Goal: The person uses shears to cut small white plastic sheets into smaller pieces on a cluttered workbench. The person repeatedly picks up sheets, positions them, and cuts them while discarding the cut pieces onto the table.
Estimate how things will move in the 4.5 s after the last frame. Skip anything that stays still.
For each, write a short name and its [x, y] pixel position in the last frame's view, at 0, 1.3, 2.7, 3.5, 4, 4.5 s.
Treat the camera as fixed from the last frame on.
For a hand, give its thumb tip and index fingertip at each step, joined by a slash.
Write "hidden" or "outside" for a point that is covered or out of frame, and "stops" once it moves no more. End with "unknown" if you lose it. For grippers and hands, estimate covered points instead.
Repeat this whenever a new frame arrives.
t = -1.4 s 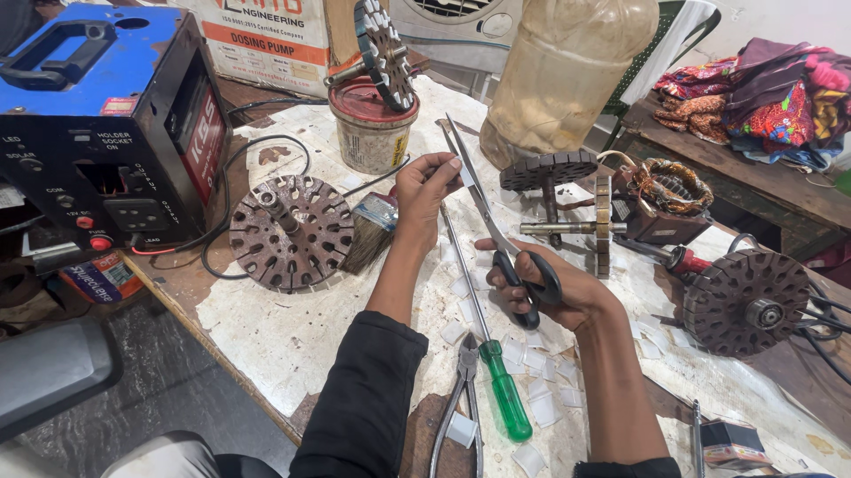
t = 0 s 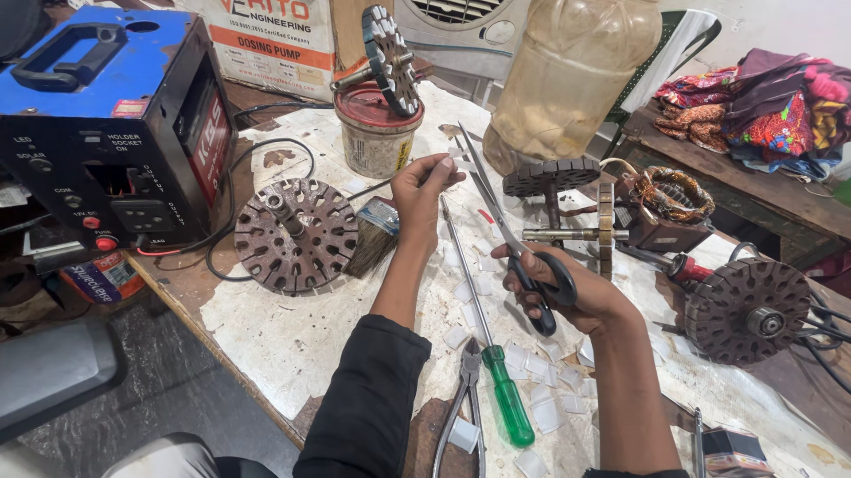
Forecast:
small white plastic sheet: [455, 154] [461, 161] [476, 171] [482, 170] [470, 162] [459, 166]
left hand: [447, 162]/[451, 158] [448, 164]/[453, 161] [460, 169]/[460, 169] [469, 174]/[466, 168] [461, 169]/[462, 167] [456, 165]/[457, 159]
right hand: [525, 255]/[496, 257] [524, 258]/[500, 252] [514, 263]/[498, 250] [512, 261]/[497, 247] [518, 251]/[497, 238] [508, 260]/[506, 272]

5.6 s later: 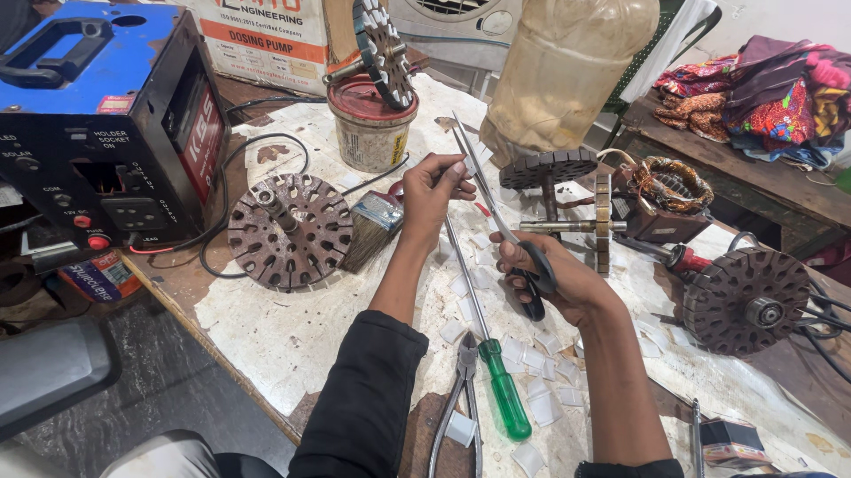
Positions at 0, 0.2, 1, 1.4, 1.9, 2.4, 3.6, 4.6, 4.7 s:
right hand: [499, 245]/[495, 251] [499, 246]/[496, 254] [499, 247]/[495, 252] [518, 228]/[502, 232] [510, 241]/[485, 235] [510, 239]/[484, 237] [500, 243]/[482, 243] [493, 252]/[489, 244] [493, 250]/[487, 243]

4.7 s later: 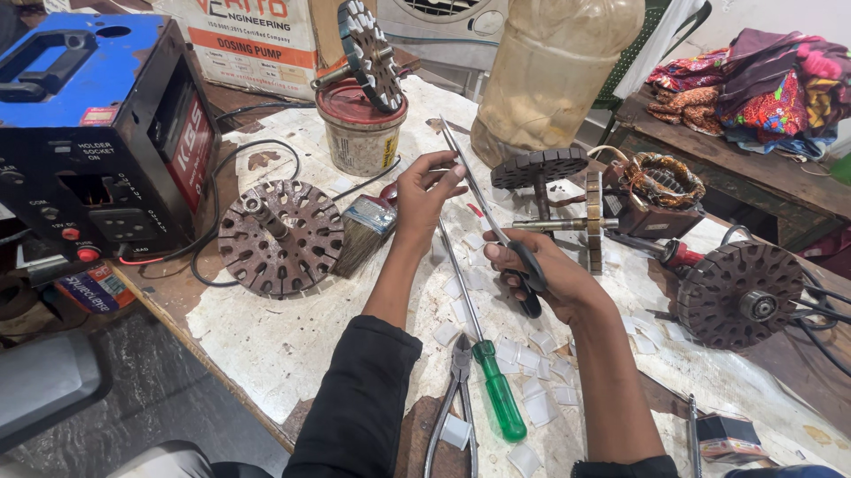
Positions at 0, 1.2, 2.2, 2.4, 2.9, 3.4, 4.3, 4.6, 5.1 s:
black-handled metal shears: [500, 236] [498, 237] [496, 236] [495, 235] [492, 235] [488, 235] stops

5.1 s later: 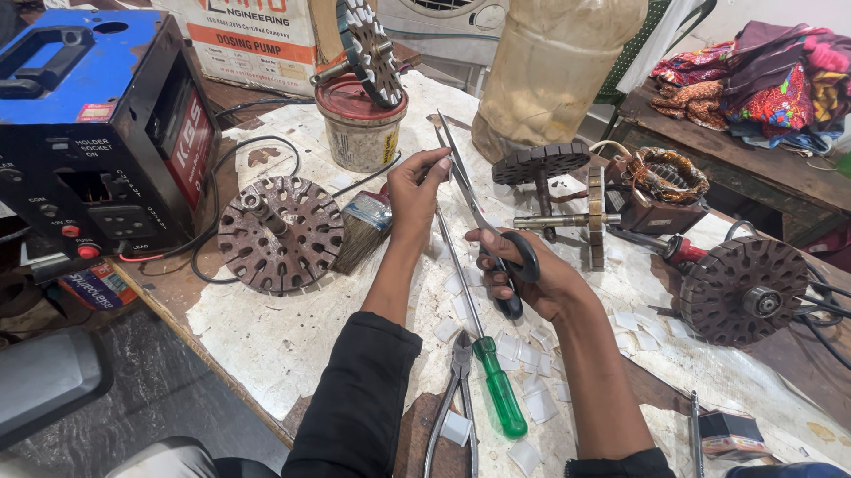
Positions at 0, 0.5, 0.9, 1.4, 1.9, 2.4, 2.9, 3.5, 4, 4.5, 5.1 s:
right hand: [486, 232]/[469, 240] [477, 233]/[465, 240] [475, 235]/[463, 242] [474, 238]/[468, 245] [472, 239]/[486, 252] [472, 238]/[463, 242] [473, 237]/[462, 239] [470, 238]/[461, 242] [472, 240]/[463, 247] [471, 241]/[463, 245] [501, 225]/[466, 245]

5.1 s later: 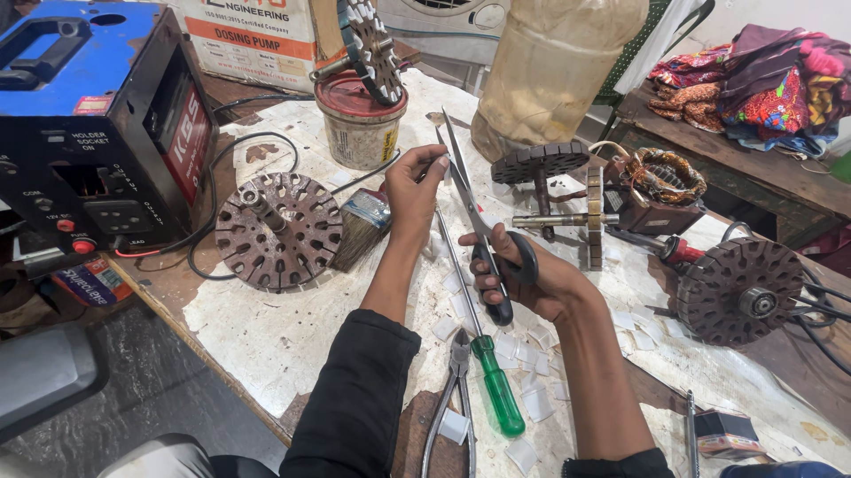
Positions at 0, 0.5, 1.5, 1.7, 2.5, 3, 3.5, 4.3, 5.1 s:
black-handled metal shears: [480, 228] [494, 245] [489, 228] [483, 217] [487, 204] [491, 206] [491, 206] [490, 206] [486, 214]
small white plastic sheet: [445, 159] [428, 165] [433, 162] [435, 161] [425, 147] [430, 149] [430, 146] [435, 147] [439, 151]
left hand: [445, 161]/[444, 152] [421, 157]/[420, 147] [422, 156]/[422, 147] [426, 155]/[425, 149] [414, 152]/[413, 147] [428, 159]/[423, 150] [428, 160]/[420, 141] [425, 153]/[429, 143] [430, 156]/[433, 142]
right hand: [499, 224]/[464, 244] [493, 247]/[479, 262] [470, 256]/[480, 238] [451, 266]/[498, 218] [471, 254]/[505, 193] [465, 263]/[508, 194] [467, 264]/[508, 196] [463, 266]/[507, 197] [454, 259]/[488, 227]

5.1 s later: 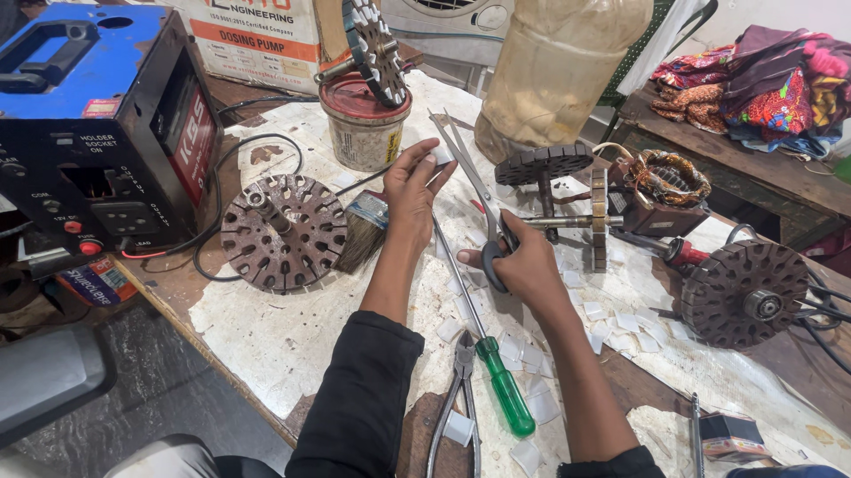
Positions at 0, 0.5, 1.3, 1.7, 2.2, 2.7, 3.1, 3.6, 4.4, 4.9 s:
black-handled metal shears: [489, 215] [492, 216] [489, 217] [495, 231] [503, 232] stops
small white plastic sheet: [441, 153] [449, 171] [436, 166] [438, 165] [445, 169] [448, 169] [458, 173] [457, 173] [451, 163] [447, 166]
left hand: [433, 157]/[436, 143] [442, 171]/[446, 165] [443, 165]/[439, 161] [445, 165]/[445, 159] [451, 168]/[453, 162] [455, 170]/[459, 165] [461, 173]/[466, 175] [460, 174]/[463, 175] [452, 166]/[456, 158] [454, 163]/[458, 166]
right hand: [457, 260]/[491, 228] [456, 267]/[512, 217] [461, 264]/[492, 236] [475, 251]/[481, 238] [490, 257]/[489, 244] [495, 262]/[497, 249] [498, 256]/[497, 247] [493, 267]/[492, 246] [483, 268]/[505, 243] [485, 265]/[488, 248]

